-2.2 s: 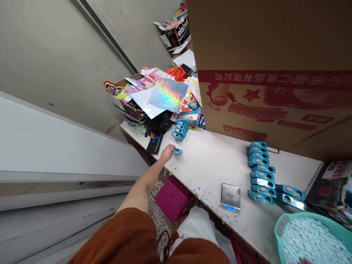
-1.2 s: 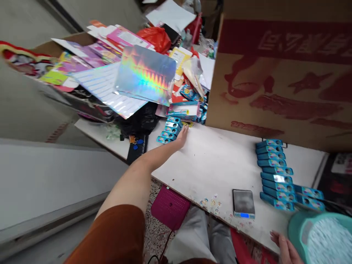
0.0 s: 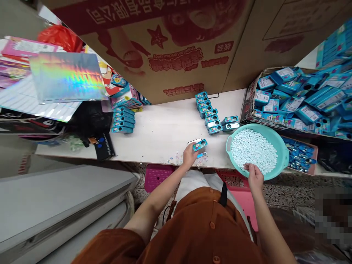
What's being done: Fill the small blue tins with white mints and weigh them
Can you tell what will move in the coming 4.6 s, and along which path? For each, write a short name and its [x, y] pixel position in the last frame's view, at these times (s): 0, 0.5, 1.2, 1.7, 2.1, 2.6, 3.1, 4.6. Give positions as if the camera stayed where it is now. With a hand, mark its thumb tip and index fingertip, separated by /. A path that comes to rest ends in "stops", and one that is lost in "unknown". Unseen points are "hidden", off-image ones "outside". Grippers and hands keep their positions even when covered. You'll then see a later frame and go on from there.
left hand: [199, 149]/[197, 142] [194, 152]/[189, 143] [185, 175]/[181, 169] [188, 167]/[185, 162] [189, 165]/[187, 162] [185, 168]/[183, 164] [181, 166]/[179, 163] [176, 166]/[175, 164]
right hand: [251, 165]/[245, 165] [256, 167]/[250, 167] [251, 165]/[246, 164] [255, 169]/[250, 168] [237, 159]/[237, 155] [240, 156]/[240, 156] [206, 146]/[207, 145] [230, 150]/[232, 149]

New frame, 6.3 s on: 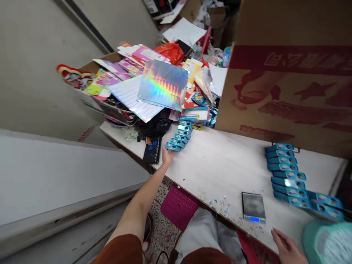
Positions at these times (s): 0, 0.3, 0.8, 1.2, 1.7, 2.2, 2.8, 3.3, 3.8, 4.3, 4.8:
small blue tin: [290, 200] [290, 200] [296, 200] [284, 198] [264, 206] [259, 206] [258, 208] [258, 208] [263, 210] outside outside
left hand: [175, 150]/[168, 143] [183, 154]/[174, 150] [302, 214]/[304, 199] [294, 207]/[297, 208] [274, 217]/[274, 207] [266, 217]/[265, 205] [247, 230]/[244, 211] [247, 232]/[243, 213] [265, 219]/[263, 208] outside outside

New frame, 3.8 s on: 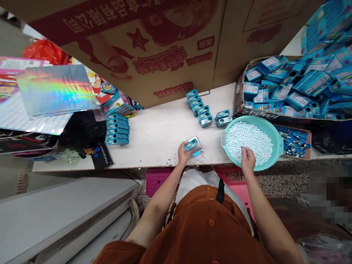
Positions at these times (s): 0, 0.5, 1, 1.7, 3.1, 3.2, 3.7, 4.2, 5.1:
small blue tin: [191, 144] [241, 146] [244, 148] [233, 143] [191, 145] stops
handful of white mints: [248, 155] [246, 147] [246, 149] [243, 149] [247, 159] [247, 159] [249, 159] [238, 153] [216, 163]
left hand: [193, 149]/[189, 143] [235, 149]/[243, 140] [238, 150]/[247, 143] [233, 148]/[232, 140] [186, 161]/[180, 152] [186, 163]/[179, 154] [186, 163]/[179, 154] [196, 154]/[190, 146] [197, 151]/[197, 151]
right hand: [244, 150]/[241, 148] [250, 140]/[248, 136] [250, 142]/[250, 139] [247, 143]/[248, 142] [252, 148]/[253, 159] [252, 148]/[252, 159] [253, 148]/[254, 159] [236, 149]/[238, 148] [212, 157]/[208, 156]

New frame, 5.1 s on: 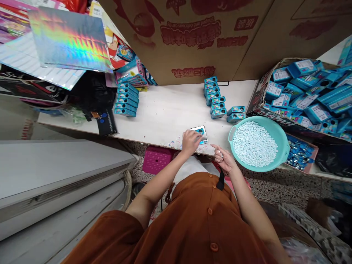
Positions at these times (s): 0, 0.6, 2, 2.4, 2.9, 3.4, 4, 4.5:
small blue tin: [199, 132] [198, 133] [166, 131] [124, 117] stops
small blue tin: [218, 113] [218, 113] [218, 113] [218, 113] [218, 113] [218, 110] [214, 119] [199, 132]
handful of white mints: [221, 154] [228, 161] [222, 158] [205, 149] [207, 151] [234, 170] [247, 166] [245, 164]
left hand: [205, 139]/[204, 138] [189, 140]/[188, 138] [161, 136]/[165, 130] [118, 122]/[122, 116] [143, 122]/[132, 119] [219, 118]/[222, 113] [213, 123]/[216, 120] [199, 135]/[199, 129]
right hand: [218, 148]/[214, 146] [226, 154]/[223, 152] [221, 152]/[217, 150] [201, 144]/[201, 143] [208, 144]/[207, 147] [237, 162]/[235, 167] [248, 159]/[246, 163] [246, 156]/[246, 159]

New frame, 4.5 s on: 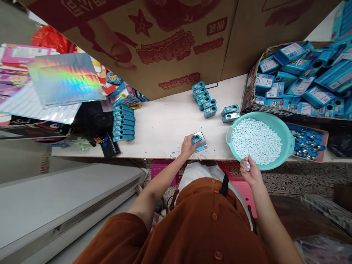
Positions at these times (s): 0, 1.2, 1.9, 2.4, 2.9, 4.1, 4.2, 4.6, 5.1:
small blue tin: [196, 139] [196, 139] [194, 139] [240, 140] [251, 145] [193, 139] stops
handful of white mints: [248, 165] [248, 169] [246, 164] [247, 149] [252, 147] [259, 160] [260, 161] [257, 163] [256, 162]
left hand: [197, 142]/[195, 136] [186, 162]/[180, 153] [196, 144]/[192, 136] [234, 145]/[243, 137] [243, 146]/[257, 141] [196, 143]/[192, 138] [196, 142]/[193, 137] [191, 154]/[183, 143] [189, 160]/[182, 151]
right hand: [247, 156]/[247, 160] [248, 160]/[247, 164] [247, 156]/[247, 160] [252, 142]/[251, 143] [257, 140]/[257, 139] [263, 148]/[264, 159] [264, 149]/[264, 160] [262, 152]/[262, 162] [260, 150]/[261, 160]

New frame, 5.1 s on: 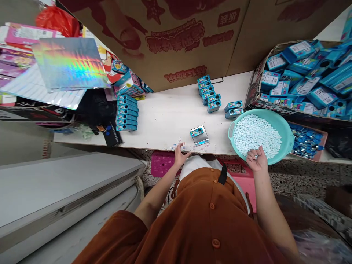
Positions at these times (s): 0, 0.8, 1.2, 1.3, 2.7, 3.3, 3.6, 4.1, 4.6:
small blue tin: [197, 132] [184, 137] [127, 138] [125, 133] stops
small blue tin: [215, 106] [215, 106] [215, 106] [215, 106] [212, 111] [194, 135] stops
handful of white mints: [256, 157] [250, 165] [226, 155] [221, 154] [259, 175] [261, 166] stops
left hand: [190, 153]/[183, 144] [180, 139]/[183, 134] [125, 142]/[128, 135] [122, 137]/[124, 131] [213, 114]/[209, 110] [195, 138]/[192, 134] [195, 141]/[189, 131] [188, 154]/[180, 146] [190, 150]/[183, 141]
right hand: [260, 146]/[260, 155] [253, 155]/[256, 163] [224, 144]/[227, 152] [221, 144]/[224, 151] [264, 165]/[263, 175] [264, 155]/[265, 164] [263, 156]/[265, 166] unknown

